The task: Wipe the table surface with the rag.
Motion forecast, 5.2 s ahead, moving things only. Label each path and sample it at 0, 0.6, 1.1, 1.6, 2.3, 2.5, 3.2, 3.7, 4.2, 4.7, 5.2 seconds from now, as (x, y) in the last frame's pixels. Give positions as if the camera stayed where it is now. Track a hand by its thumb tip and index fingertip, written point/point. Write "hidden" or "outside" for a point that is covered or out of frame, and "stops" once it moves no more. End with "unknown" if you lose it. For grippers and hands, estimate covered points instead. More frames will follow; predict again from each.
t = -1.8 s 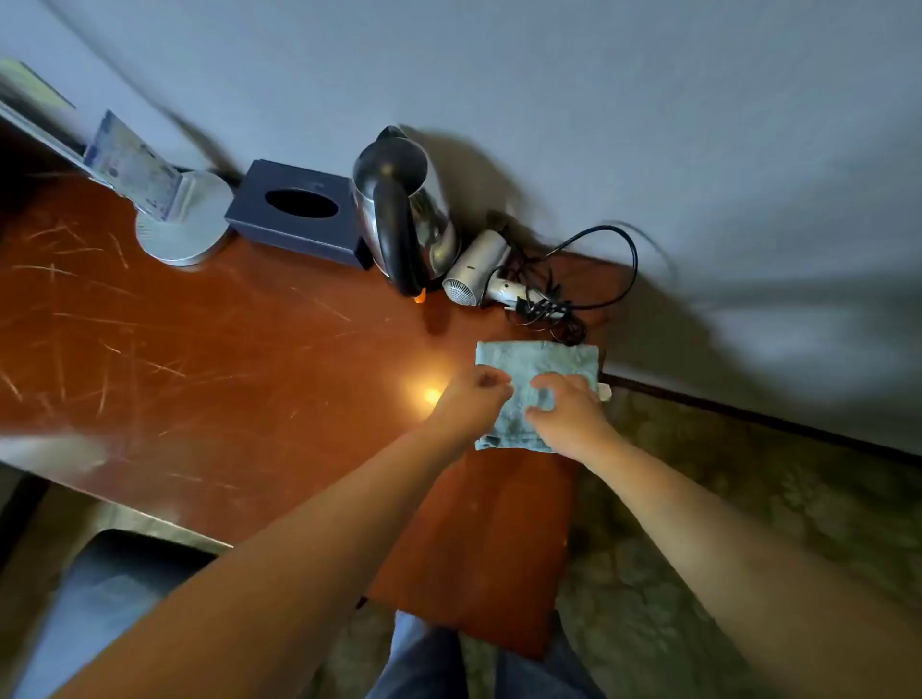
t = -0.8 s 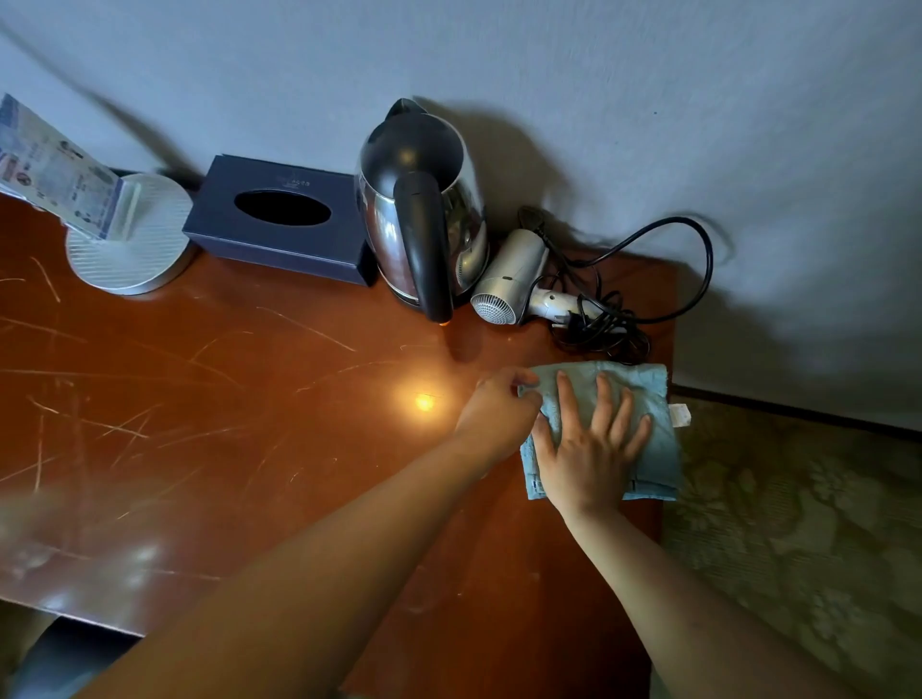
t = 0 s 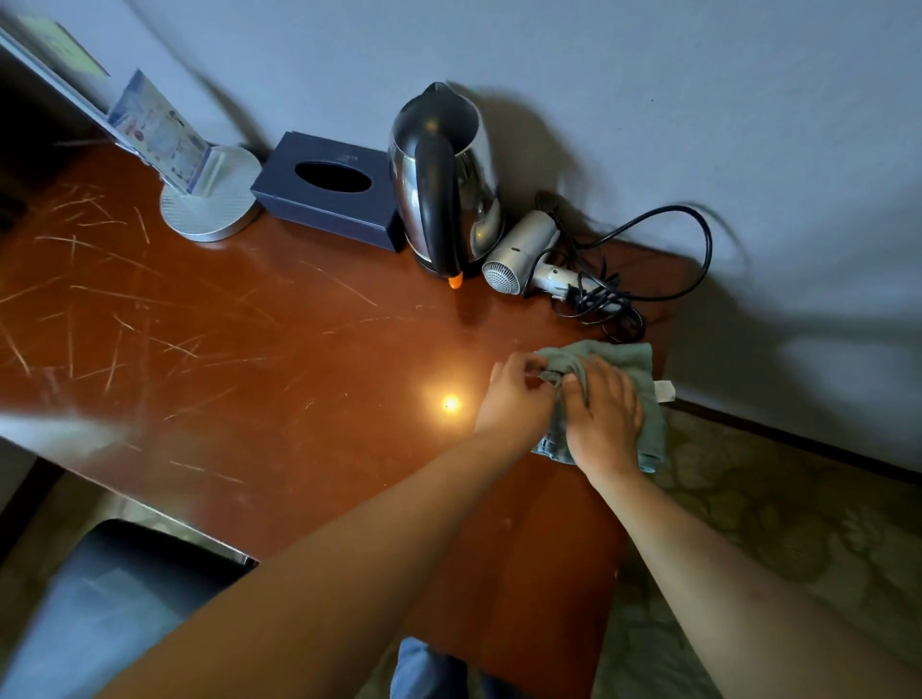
light blue rag: (594, 404) (447, 364) (214, 285) (149, 234) (45, 249) (14, 181) (120, 213) (113, 191) (67, 206) (102, 170) (50, 223)
left hand: (549, 378)/(547, 360) (428, 367)/(425, 329) (198, 280)/(182, 246) (63, 213)/(98, 205) outside outside/(7, 205) (46, 191)/(63, 178) (44, 173)/(55, 162) outside/(15, 170) (13, 173)/(31, 151) (11, 218)/(22, 216)
right hand: (573, 377)/(582, 360) (456, 340)/(446, 325) (213, 248)/(226, 234) (149, 183)/(138, 198) (36, 183)/(25, 222) outside/(17, 160) (98, 207)/(109, 189) (84, 207)/(105, 183) (33, 225)/(51, 206) (74, 181)/(92, 159) (13, 246)/(20, 221)

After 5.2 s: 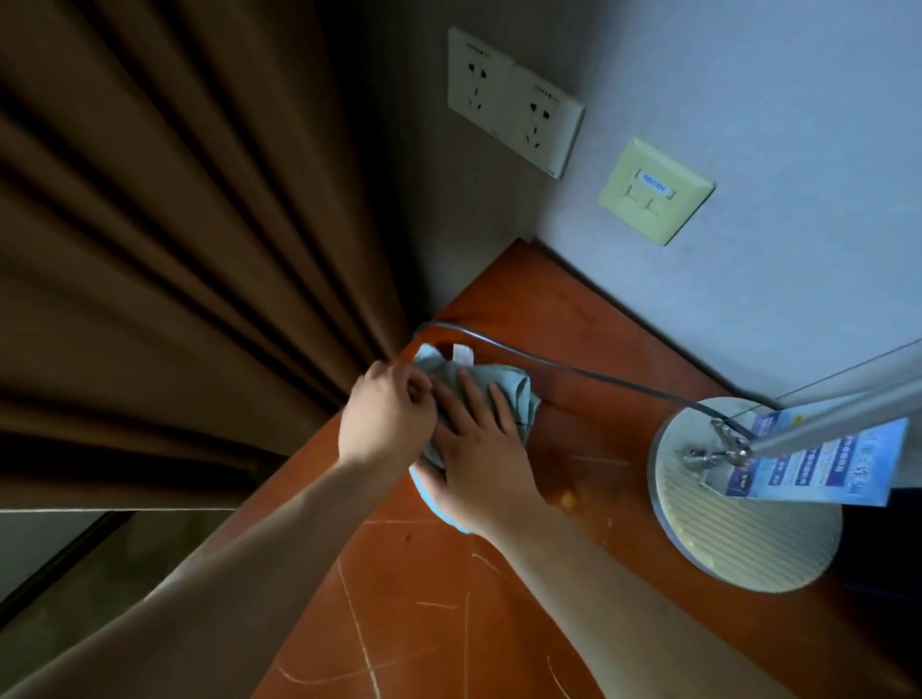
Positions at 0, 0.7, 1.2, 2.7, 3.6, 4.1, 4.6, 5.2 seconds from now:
light blue rag: (473, 425) (518, 402) (598, 506) (665, 641) (667, 644) (667, 639) (662, 626) (636, 529)
silver desk lamp: (746, 497) (746, 497) (746, 497) (746, 497) (755, 499) (681, 450) (599, 383) (599, 377)
acrylic sign holder with card: (817, 460) (817, 460) (817, 460) (817, 460) (849, 455) (730, 392) (621, 308) (612, 297)
left hand: (416, 392)/(427, 388) (474, 375)/(480, 359) (577, 468)/(579, 465) outside outside (852, 152)/(763, 191) (614, 39)/(593, 96) (597, 38)/(570, 100)
right hand: (413, 449)/(417, 390) (460, 422)/(472, 378) (538, 521)/(561, 457) (633, 670)/(624, 593) (631, 668)/(626, 594) (627, 665)/(624, 591) (622, 650)/(618, 577) (594, 536)/(593, 479)

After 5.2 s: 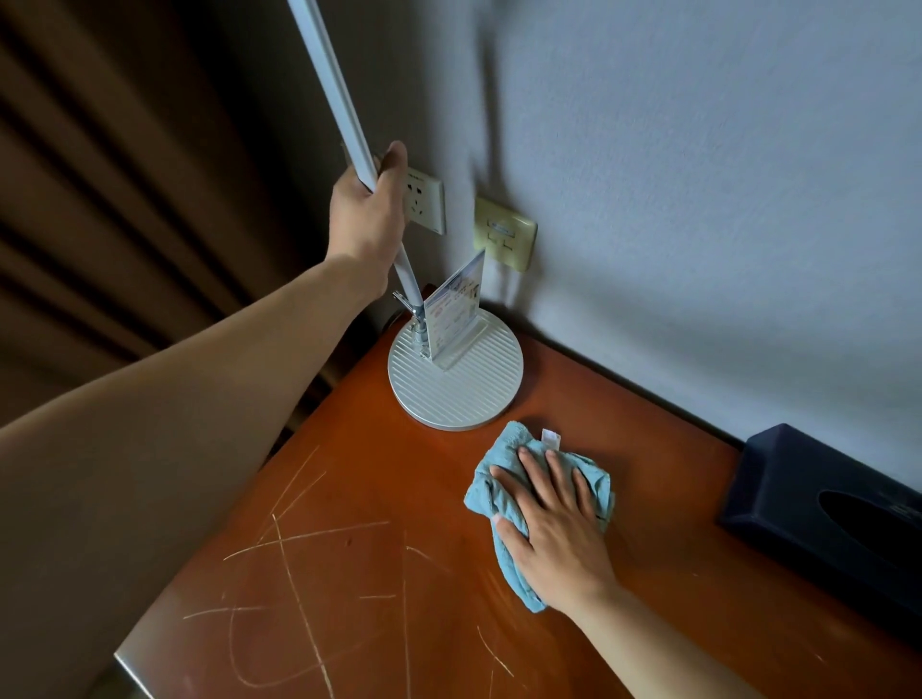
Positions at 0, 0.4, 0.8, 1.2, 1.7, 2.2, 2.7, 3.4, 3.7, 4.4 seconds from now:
light blue rag: (536, 500) (529, 475) (530, 476) (529, 474) (553, 477) (607, 433) (604, 435) (603, 434) (602, 461) (591, 412)
acrylic sign holder with card: (455, 310) (449, 309) (449, 307) (458, 302) (458, 302) (458, 302) (480, 284) (454, 296) (448, 313) (448, 313)
left hand: (398, 148)/(394, 185) (403, 171)/(394, 188) (393, 201)/(349, 128) (410, 210)/(360, 134) (460, 313)/(400, 234) (546, 394)/(560, 355) (470, 351)/(498, 327) (449, 344)/(473, 312) (555, 379)/(581, 356) (565, 391)/(563, 369)
right hand: (500, 511)/(500, 467) (493, 479)/(498, 437) (492, 477)/(499, 439) (492, 476)/(498, 439) (521, 484)/(523, 441) (569, 432)/(578, 392) (571, 435)/(577, 394) (568, 436)/(575, 398) (572, 475)/(574, 441) (542, 426)/(555, 372)

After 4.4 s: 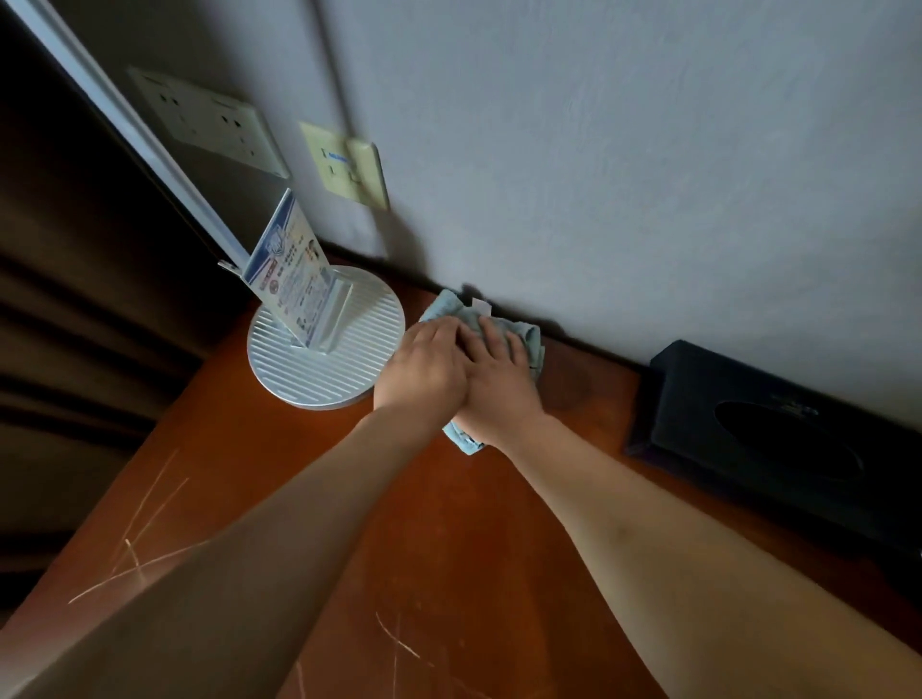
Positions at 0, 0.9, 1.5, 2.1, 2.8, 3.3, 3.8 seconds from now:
light blue rag: (483, 360) (539, 379) (596, 582) (726, 603) (596, 471) (778, 521) (585, 440)
dark blue tissue box: (782, 442) (782, 442) (782, 442) (741, 428) (521, 349) (523, 371) (541, 333)
left hand: (449, 342)/(448, 317) (515, 353)/(519, 334) (685, 445)/(672, 385) (685, 461)/(707, 417) (474, 405)/(476, 348) (470, 413)/(481, 358) (477, 387)/(489, 337)
right hand: (432, 384)/(440, 322) (487, 395)/(509, 334) (591, 578)/(579, 516) (697, 622)/(682, 548) (566, 464)/(565, 429) (746, 523)/(752, 463) (550, 431)/(560, 393)

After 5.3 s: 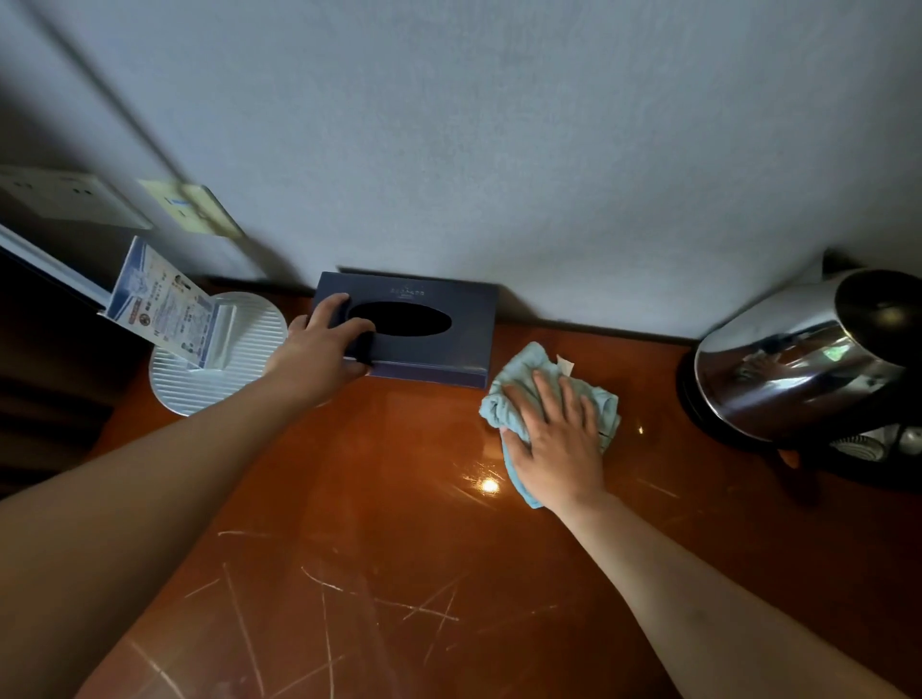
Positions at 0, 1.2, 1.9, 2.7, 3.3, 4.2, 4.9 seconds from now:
light blue rag: (545, 414) (719, 541) (733, 535) (730, 523) (732, 522) (694, 444) (716, 464)
steel electric kettle: (807, 357) (807, 357) (802, 341) (703, 336) (630, 327) (555, 321) (552, 321)
left hand: (366, 367)/(369, 323) outside/(921, 441) (897, 450)/(860, 453) (749, 433)/(713, 412) (691, 429)/(623, 398) (593, 405)/(560, 391) (728, 456)/(691, 458)
right hand: (508, 427)/(513, 388) (718, 539)/(712, 564) (699, 544)/(697, 489) (697, 538)/(692, 484) (700, 529)/(691, 478) (652, 441)/(659, 401) (679, 483)/(673, 429)

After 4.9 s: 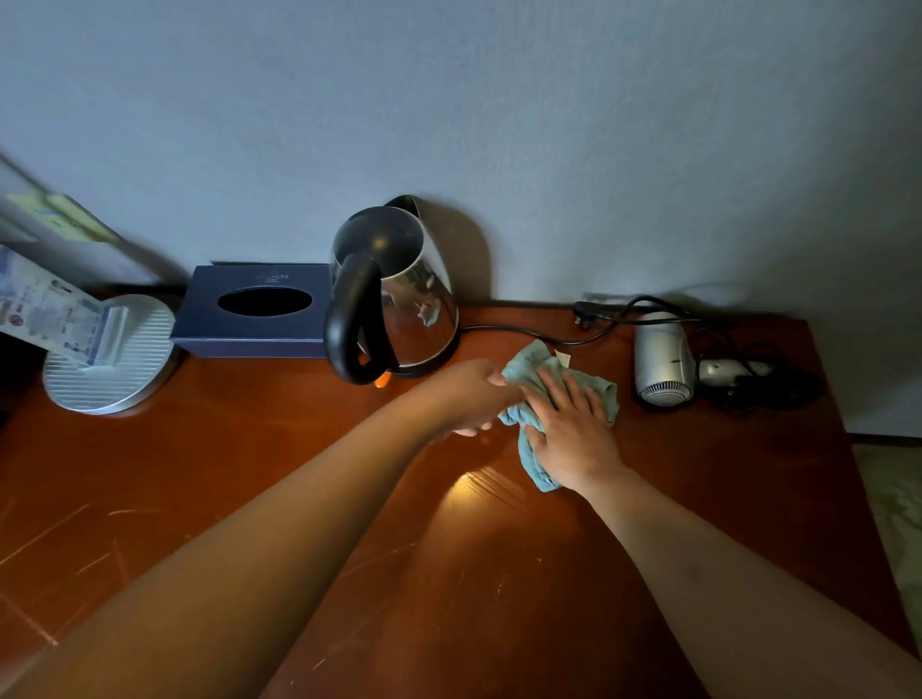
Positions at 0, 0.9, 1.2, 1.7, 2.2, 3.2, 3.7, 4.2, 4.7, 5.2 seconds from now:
light blue rag: (555, 406) (589, 418) (580, 406) (529, 363) (561, 382) (693, 484) (687, 489) (659, 455) (717, 381) (657, 410)
black kettle power cord: (619, 314) (627, 310) (629, 285) (585, 251) (597, 250) (593, 290) (592, 286) (592, 286) (592, 286) hidden
silver hair dryer with bundled cord: (681, 362) (681, 362) (681, 362) (681, 362) (681, 362) (681, 362) (700, 359) (680, 312) (664, 296) (647, 312)
left hand: (525, 389)/(507, 397) (589, 351)/(587, 332) (587, 306)/(577, 311) (549, 268)/(546, 277) (558, 282)/(555, 285) (570, 335)/(556, 313) (736, 408)/(732, 349) (709, 339)/(711, 308) (699, 320)/(697, 288) (682, 333)/(671, 303)
right hand: (525, 427)/(519, 380) (562, 421)/(558, 391) (556, 409)/(560, 373) (493, 362)/(491, 325) (531, 396)/(539, 359) (671, 497)/(666, 456) (654, 499)/(662, 455) (629, 466)/(625, 425) (693, 391)/(687, 350) (629, 425)/(625, 391)

